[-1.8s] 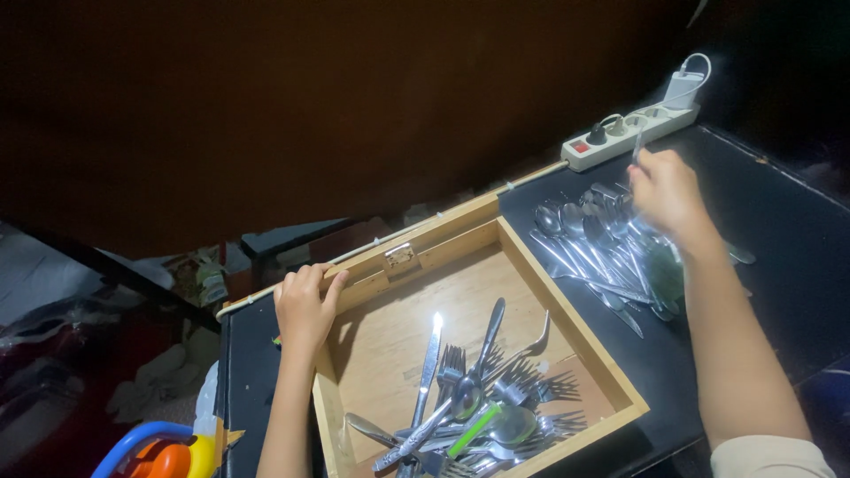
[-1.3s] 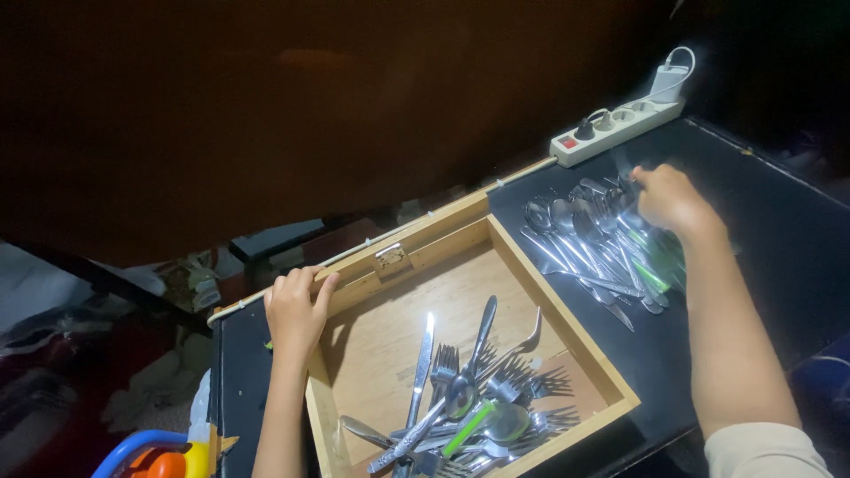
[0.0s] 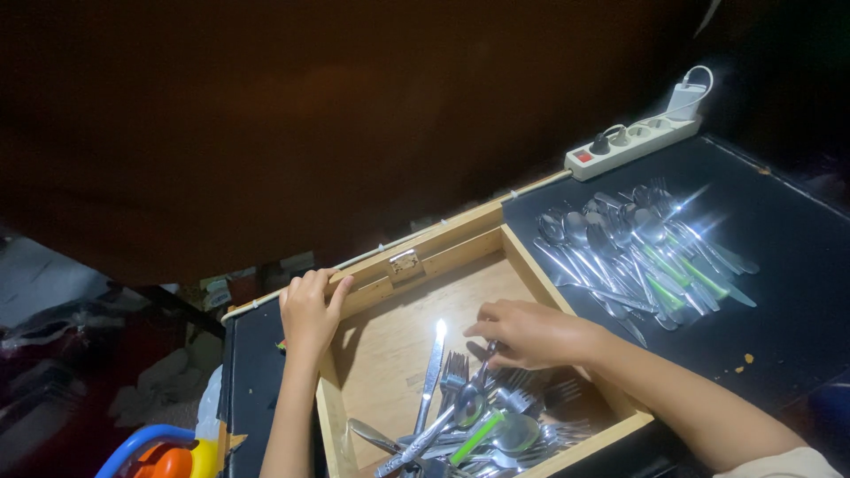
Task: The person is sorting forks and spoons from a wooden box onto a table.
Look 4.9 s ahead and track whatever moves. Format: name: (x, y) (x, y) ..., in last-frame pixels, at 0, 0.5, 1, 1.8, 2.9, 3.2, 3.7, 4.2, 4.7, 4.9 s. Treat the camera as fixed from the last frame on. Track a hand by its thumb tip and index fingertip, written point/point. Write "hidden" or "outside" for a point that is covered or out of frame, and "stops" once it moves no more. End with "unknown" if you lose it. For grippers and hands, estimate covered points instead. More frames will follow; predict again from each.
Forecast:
steel spoon: (481, 374) (480, 374) (491, 316) (678, 216) hidden hidden hidden hidden hidden hidden
steel fork with patterned handle: (436, 428) (436, 428) (436, 428) (436, 428) (444, 409) (448, 401) (500, 339) (681, 210) (704, 213) (687, 218)
right hand: (493, 363)/(475, 337) (499, 359)/(499, 356) (511, 309)/(509, 309) (696, 217)/(685, 208) (496, 399)/(463, 369) (496, 379)/(477, 366) (519, 282)/(520, 284) (674, 149)/(659, 170) (707, 216)/(693, 186) (686, 217)/(671, 187)

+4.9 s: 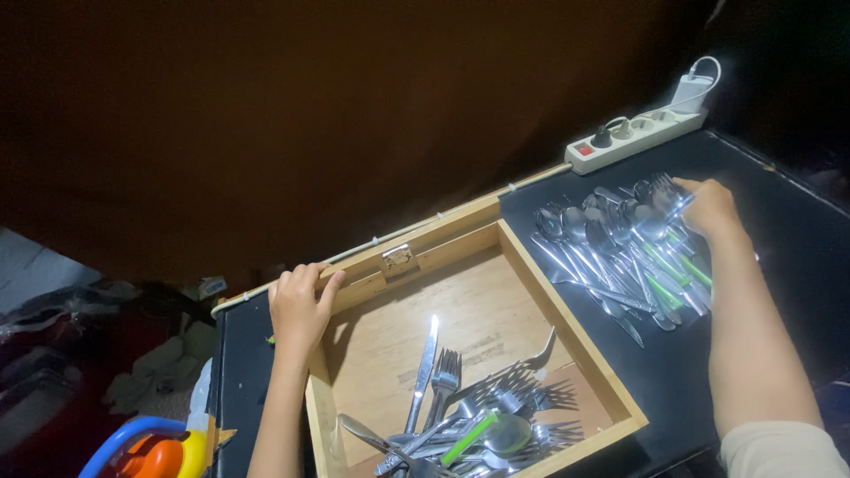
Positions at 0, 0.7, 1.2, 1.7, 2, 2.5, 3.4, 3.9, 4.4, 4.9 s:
steel fork: (465, 396) (453, 414) (455, 411) (465, 356) (548, 291) (682, 201) hidden hidden hidden hidden
curved steel fork: (514, 366) (514, 366) (514, 366) (514, 366) (514, 366) (514, 366) (514, 366) (492, 364) (487, 373) (501, 346)
right hand: (690, 212)/(675, 180) (498, 382)/(497, 361) (491, 382)/(497, 367) (494, 296)/(493, 294) (553, 200)/(548, 196) (680, 148)/(668, 143) (622, 184)/(607, 162) (495, 392)/(476, 357) (496, 368)/(496, 366) (511, 341)/(508, 341)

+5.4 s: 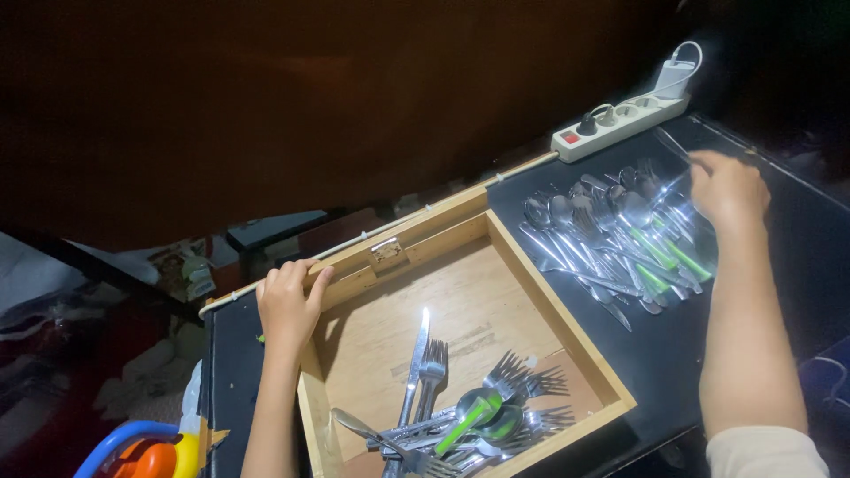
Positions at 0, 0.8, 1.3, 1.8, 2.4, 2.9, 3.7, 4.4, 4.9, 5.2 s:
steel fork: (428, 389) (428, 389) (421, 396) (442, 392) (446, 359) (550, 293) (689, 204) hidden hidden hidden
steel fork: hidden hidden hidden hidden hidden (448, 356) (448, 356) (448, 356) (459, 358) (478, 312)
right hand: (698, 172)/(694, 157) (644, 178)/(639, 150) (445, 364)/(412, 361) (454, 365)/(444, 360) (473, 318)/(473, 334) (463, 275)/(455, 288) (699, 202)/(692, 205) (500, 259)/(491, 253) (491, 340)/(481, 335) (517, 268)/(496, 278)

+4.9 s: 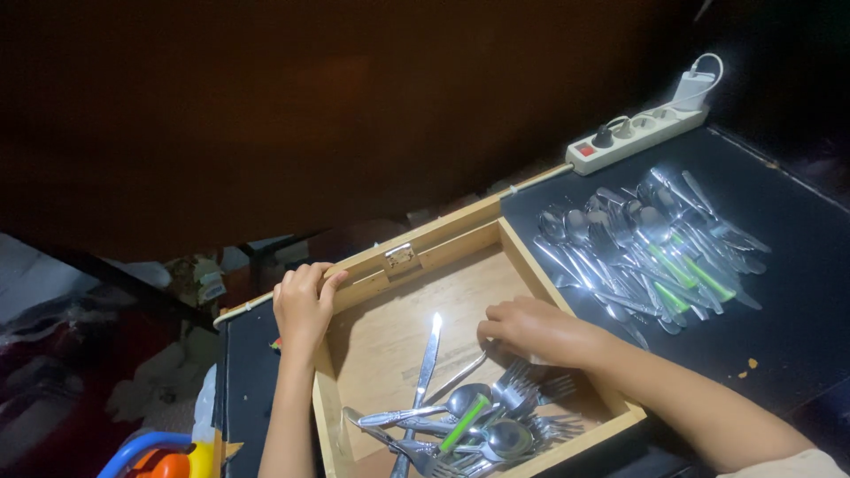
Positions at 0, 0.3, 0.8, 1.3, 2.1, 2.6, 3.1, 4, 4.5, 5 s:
steel fork: (471, 365) (491, 319) (718, 208) (716, 223) hidden hidden hidden hidden hidden hidden
steel fork: hidden hidden hidden (491, 408) (492, 407) (497, 384) (687, 184) hidden hidden hidden
steel spoon with patterned handle: (433, 410) (433, 410) (433, 410) (433, 410) (433, 410) (433, 410) (433, 410) (449, 390) (447, 399) (449, 382)
green-handled spoon: (464, 424) (464, 424) (464, 424) (464, 424) (464, 424) (464, 424) (463, 405) (457, 395) (452, 387) (448, 378)
left hand: (349, 277)/(334, 272) (350, 280)/(334, 274) (342, 278)/(333, 272) (345, 281)/(333, 274) (272, 333)/(271, 322) (291, 341)/(299, 331) (458, 429)/(438, 376) (451, 421)/(438, 402) (451, 413)/(438, 413) (446, 401)/(435, 400)
right hand: (503, 347)/(494, 342) (530, 275)/(508, 285) (744, 230)/(745, 217) (721, 232)/(723, 222) (514, 408)/(509, 392) (535, 363)/(526, 357) (705, 189)/(705, 190) (498, 360)/(495, 345) (505, 403)/(501, 387) (537, 351)/(530, 345)

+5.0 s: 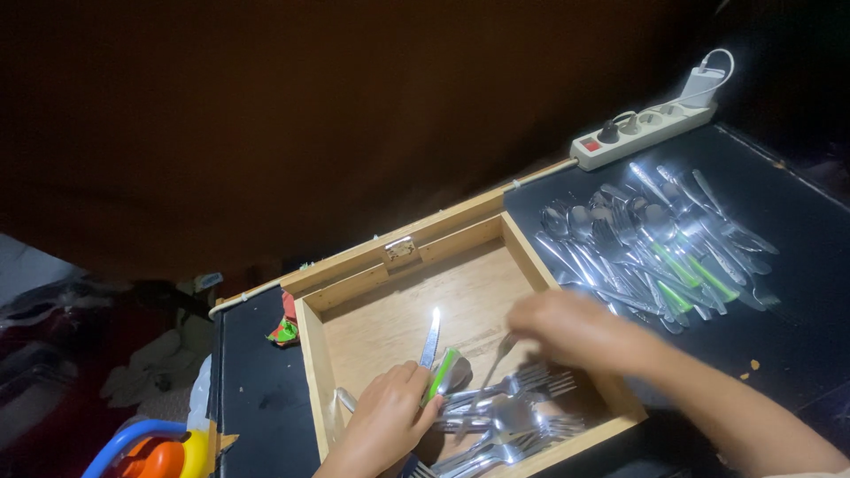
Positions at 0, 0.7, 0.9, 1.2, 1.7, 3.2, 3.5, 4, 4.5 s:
steel fork: (487, 377) (728, 205) (733, 227) (737, 232) hidden hidden hidden hidden hidden
small steel spoon: hidden (483, 403) (483, 403) (483, 403) (478, 403) (537, 324) (673, 187) hidden hidden
steel spoon with patterned handle: (442, 380) (437, 378) (439, 378) (436, 378) (437, 382) (439, 379) (436, 378) (437, 381) (466, 347)
green-handled spoon: (441, 374) (448, 382) (455, 388) (457, 392) (443, 370) (441, 371) (440, 371) (441, 370) (466, 338)
left hand: (438, 396)/(426, 394) (438, 409)/(429, 389) (440, 413)/(433, 389) (445, 421)/(435, 397) (423, 397)/(422, 384) (424, 400)/(419, 388) (423, 401)/(419, 387) (427, 397)/(424, 387) (455, 370)/(458, 354)
right hand: (532, 348)/(525, 341) (764, 226)/(763, 232) (755, 233)/(771, 245) (750, 233)/(769, 238) (492, 374)/(490, 358) (544, 300)/(532, 308) (689, 195)/(690, 194) (642, 197)/(649, 180) (488, 334)/(481, 348)

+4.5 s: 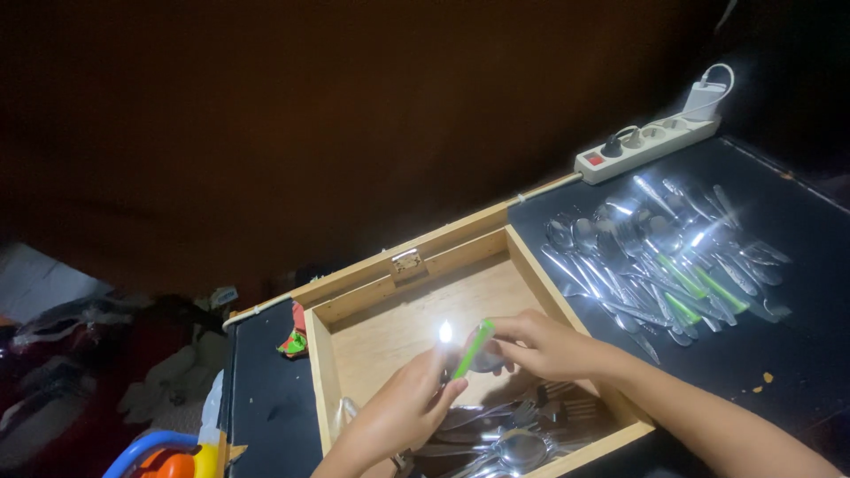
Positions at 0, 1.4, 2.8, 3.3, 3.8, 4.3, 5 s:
green-handled spoon: (471, 351) (465, 341) (807, 227) (792, 240) (792, 240) (792, 240) hidden
large steel spoon: (491, 457) (491, 457) (491, 457) (491, 457) (491, 457) (492, 433) (750, 180)
bunch of steel forks: hidden (498, 429) (498, 429) (498, 429) (498, 429) (480, 423) (507, 423)
left hand: (462, 383)/(466, 367) (452, 367)/(459, 349) (454, 382)/(448, 371) (456, 390)/(451, 380) (463, 422)/(446, 397) (468, 449)/(455, 405) outside/(464, 453)
right hand: (496, 347)/(488, 361) (645, 200)/(650, 172) (822, 232)/(822, 237) (714, 200)/(722, 190) (528, 449)/(513, 412) (517, 409)/(521, 397) (801, 201)/(779, 196)

